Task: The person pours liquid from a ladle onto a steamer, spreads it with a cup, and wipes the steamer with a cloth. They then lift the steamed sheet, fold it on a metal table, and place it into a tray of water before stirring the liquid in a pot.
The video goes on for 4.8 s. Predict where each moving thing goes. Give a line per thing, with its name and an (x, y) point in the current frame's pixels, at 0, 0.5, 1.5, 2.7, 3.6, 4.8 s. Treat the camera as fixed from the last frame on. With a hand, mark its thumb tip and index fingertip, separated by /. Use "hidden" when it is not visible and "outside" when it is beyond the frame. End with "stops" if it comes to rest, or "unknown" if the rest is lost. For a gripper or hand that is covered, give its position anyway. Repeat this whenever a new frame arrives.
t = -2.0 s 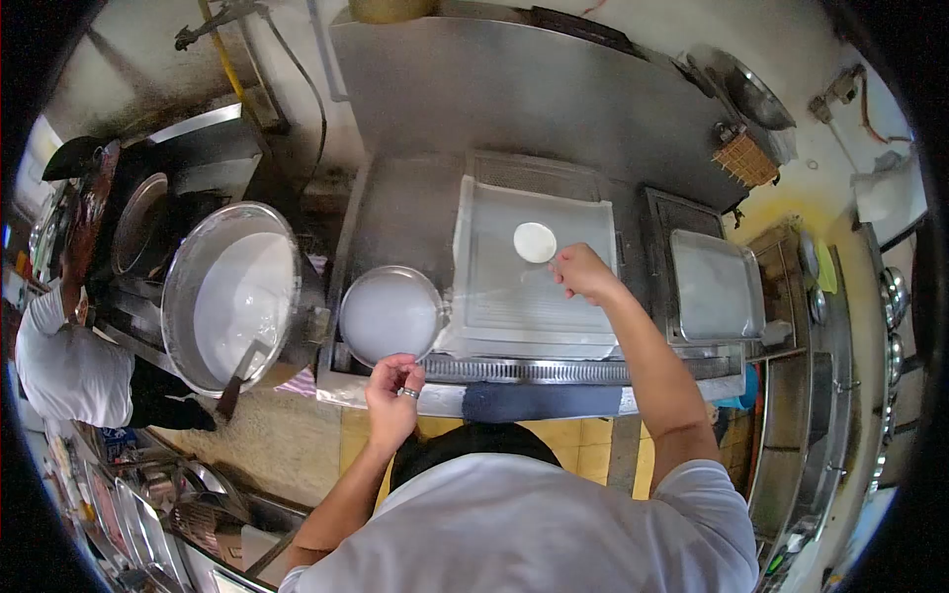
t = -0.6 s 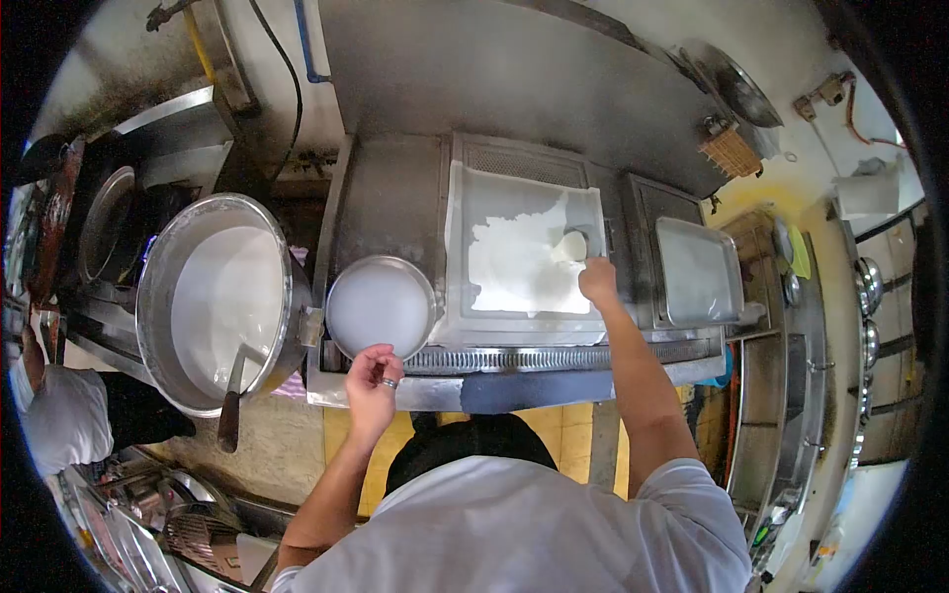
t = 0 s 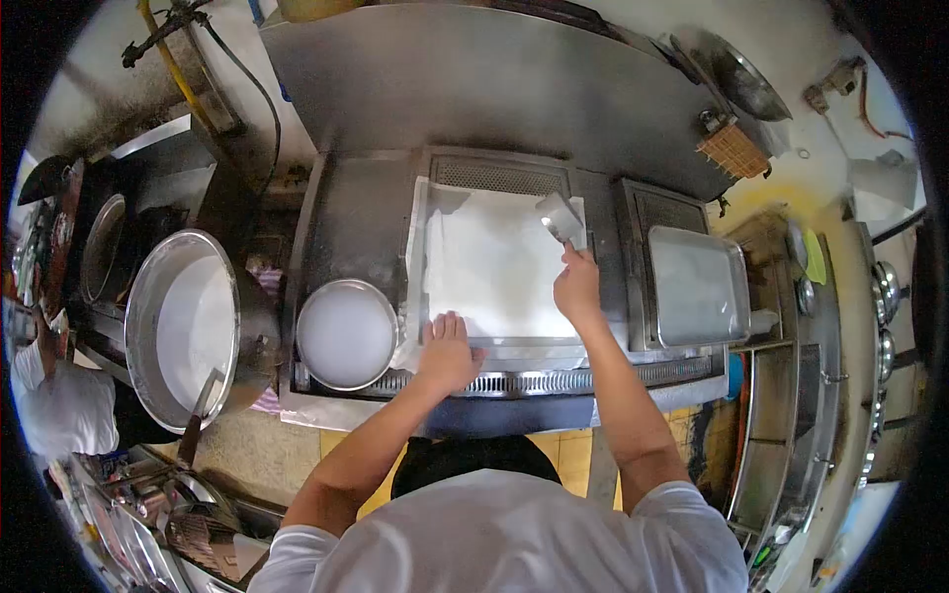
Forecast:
metal cup ladle: (559, 218) (585, 244) (360, 340) hidden (329, 343) (329, 343)
stainless steel steamer lid: hidden hidden outside outside outside (528, 251)
small cream rag: hidden hidden outside outside outside (539, 209)
left hand: (481, 349)/(457, 318) (493, 249)/(458, 225) (348, 409)/(340, 401) outside outside (393, 393)/(353, 365)
right hand: (572, 269)/(566, 243) (591, 300)/(586, 272) (387, 373)/(375, 370) outside outside (556, 217)/(572, 206)

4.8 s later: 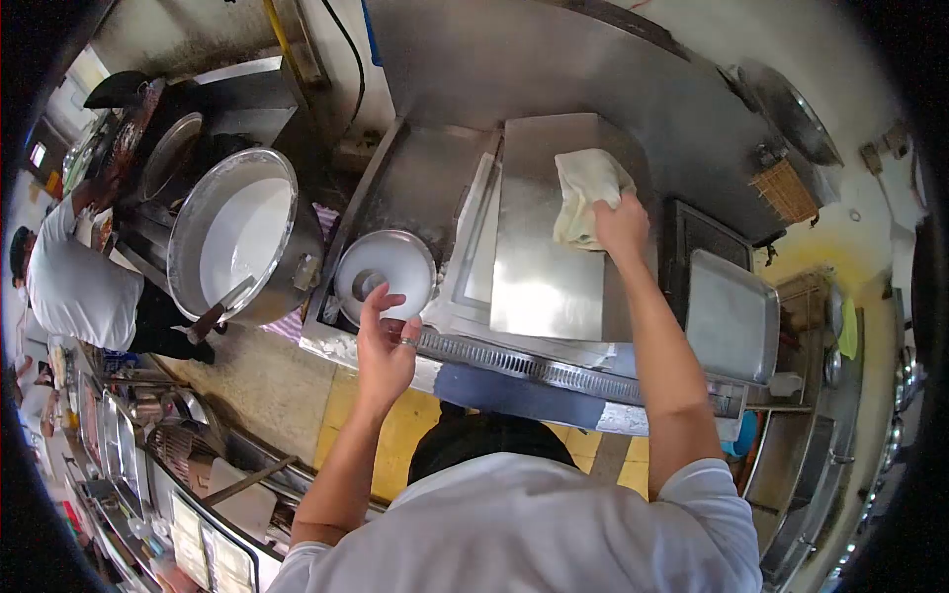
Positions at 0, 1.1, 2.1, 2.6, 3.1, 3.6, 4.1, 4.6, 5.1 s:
stainless steel steamer lid: (571, 230) (540, 230) (539, 221) stops
small cream rag: (589, 194) (556, 201) stops
large white steaming cloth: outside outside outside outside outside outside outside (476, 592) (622, 524)
left hand: (414, 321)/(385, 285) (430, 313)/(411, 276) (459, 483)/(432, 469) outside/(419, 592) outside outside outside (553, 591)/(549, 585) (634, 549)/(645, 545)
right hand: (602, 204)/(620, 199) (558, 195)/(580, 199) (457, 455)/(447, 429) (430, 563)/(413, 550) outside outside outside/(408, 592) (500, 530)/(501, 531) (662, 521)/(658, 503)

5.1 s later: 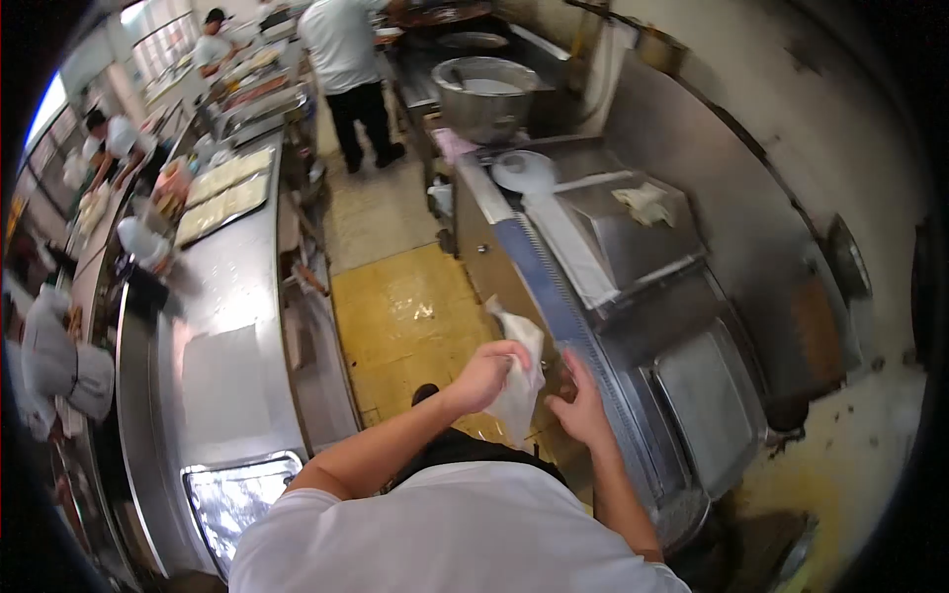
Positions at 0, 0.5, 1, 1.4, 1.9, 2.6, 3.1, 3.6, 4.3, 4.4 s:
large white steaming cloth: (516, 371) (710, 382) (747, 374) (727, 388) (736, 406) (750, 409) (735, 397) (718, 401) (778, 405) (784, 399)
left hand: (509, 373)/(524, 369) (740, 332)/(743, 320) (718, 350)/(722, 343) (674, 381)/(678, 376) (715, 393)/(710, 390) (789, 352)/(789, 351) (763, 341)/(766, 339) (711, 362)/(713, 352) (807, 371)/(808, 368) (818, 355)/(821, 354)
right hand: (550, 396)/(565, 359) (716, 418)/(722, 420) (725, 428)/(742, 422) (698, 422)/(705, 413) (702, 452)/(706, 443) (741, 442)/(743, 434) (733, 443)/(734, 437) (729, 442)/(729, 439) (787, 382)/(782, 377) (773, 397)/(769, 392)

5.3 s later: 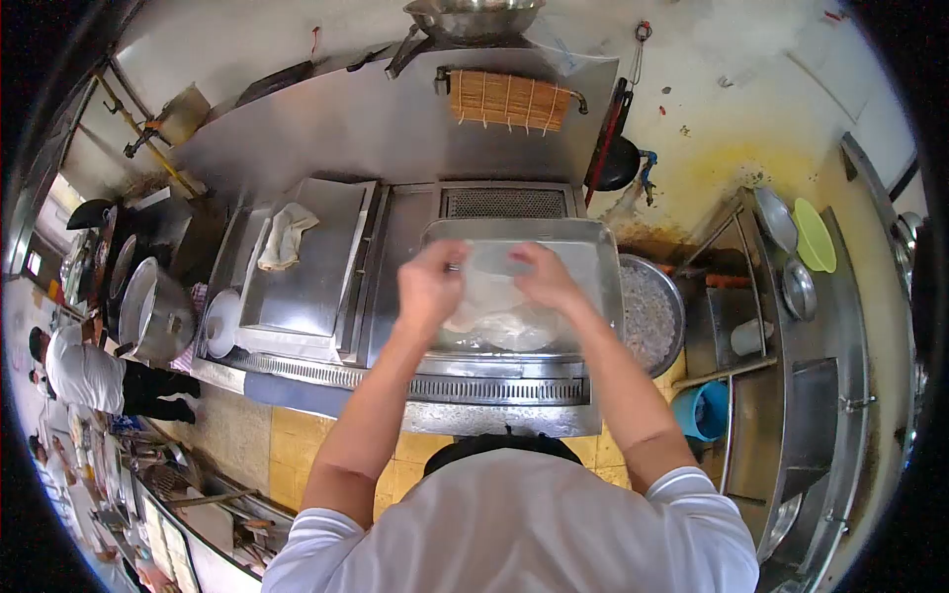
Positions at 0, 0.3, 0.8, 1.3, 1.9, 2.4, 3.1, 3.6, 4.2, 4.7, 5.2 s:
large white steaming cloth: (494, 304) (470, 293) (509, 315) (484, 314) (495, 317) (505, 318) (485, 302) (489, 299) (490, 304) (521, 295) (485, 303)
left hand: (449, 264)/(459, 247) (368, 249)/(373, 237) (488, 297)/(488, 292) (419, 272)/(429, 250) (455, 287)/(466, 269) (450, 322)/(443, 319) (416, 255)/(423, 235) (421, 260)/(426, 244) (374, 264)/(370, 270) (551, 227)/(549, 214) (402, 245)/(404, 239)
right hand: (520, 274)/(511, 255) (548, 290)/(546, 286) (538, 294)/(537, 292) (565, 306)/(560, 293) (510, 286)/(502, 272) (564, 318)/(563, 315) (565, 298)/(559, 288) (559, 290)/(555, 280) (609, 285)/(606, 284) (566, 213)/(555, 204) (574, 309)/(567, 302)

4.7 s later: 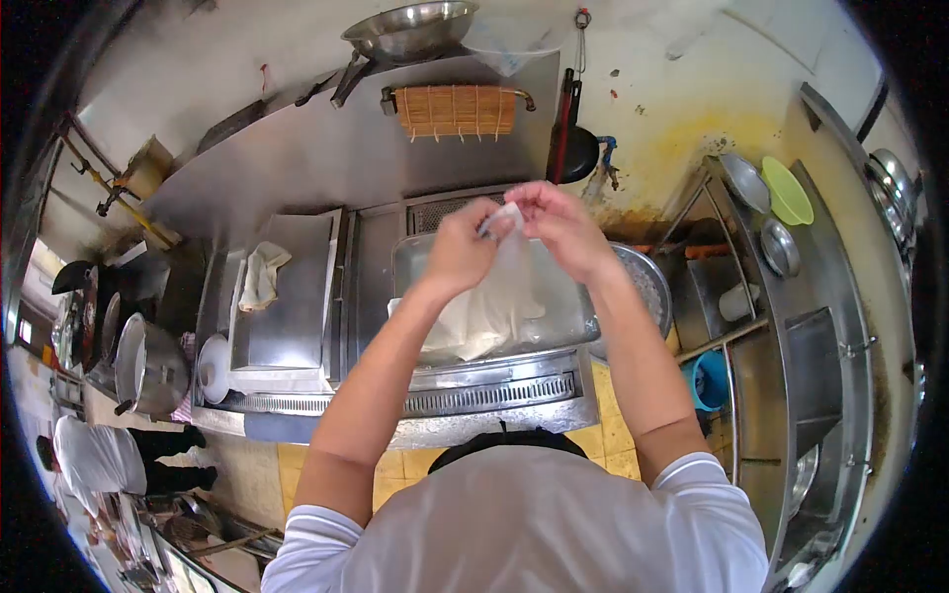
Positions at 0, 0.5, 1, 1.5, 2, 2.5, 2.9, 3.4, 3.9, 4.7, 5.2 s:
large white steaming cloth: (486, 301) (460, 312) (452, 317) (489, 327) (481, 321) (458, 312) (487, 325) (438, 313) (486, 329) (481, 326) (460, 298)
left hand: (506, 229)/(504, 217) (369, 269)/(369, 263) (372, 272)/(375, 266) (477, 296)/(475, 293) (468, 263)/(470, 255) (386, 250)/(384, 251) (462, 285)/(457, 280) (366, 251)/(364, 251) (449, 303)/(445, 301) (432, 335)/(428, 333) (406, 229)/(409, 216)
right hand: (518, 213)/(506, 207) (550, 305)/(542, 299) (532, 312)/(532, 311) (513, 293)/(509, 292) (482, 276)/(472, 270) (546, 313)/(546, 312) (515, 292)/(518, 281) (515, 333)/(518, 335) (534, 308)/(539, 302) (551, 324)/(551, 318) (493, 287)/(491, 288)

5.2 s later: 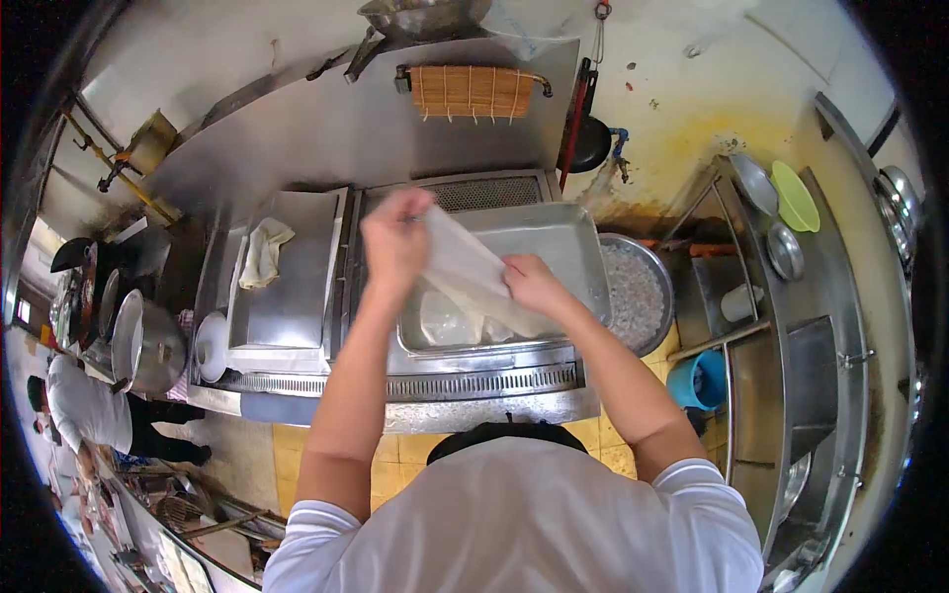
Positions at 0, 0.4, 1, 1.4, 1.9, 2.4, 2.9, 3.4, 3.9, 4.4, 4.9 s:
large white steaming cloth: (470, 282) (471, 305) (455, 297) (462, 317) (495, 307) (484, 304) (472, 290) (470, 292) (476, 304) (499, 302) (492, 302)
left hand: (419, 208)/(422, 195) (406, 252)/(406, 248) (381, 246)/(380, 246) (378, 297)/(371, 304) (509, 276)/(501, 273) (484, 236)/(483, 232) (429, 207)/(432, 195) (407, 220)/(419, 199) (408, 275)/(410, 269) (477, 255)/(483, 245) (459, 263)/(469, 248)
right hand: (503, 272)/(501, 272) (562, 314)/(572, 309) (522, 300)/(521, 304) (541, 304)/(545, 303) (539, 233)/(542, 238) (513, 242)/(502, 235) (543, 266)/(533, 257) (536, 257)/(525, 249) (556, 284)/(556, 283) (499, 253)/(489, 247) (497, 260)/(486, 248)

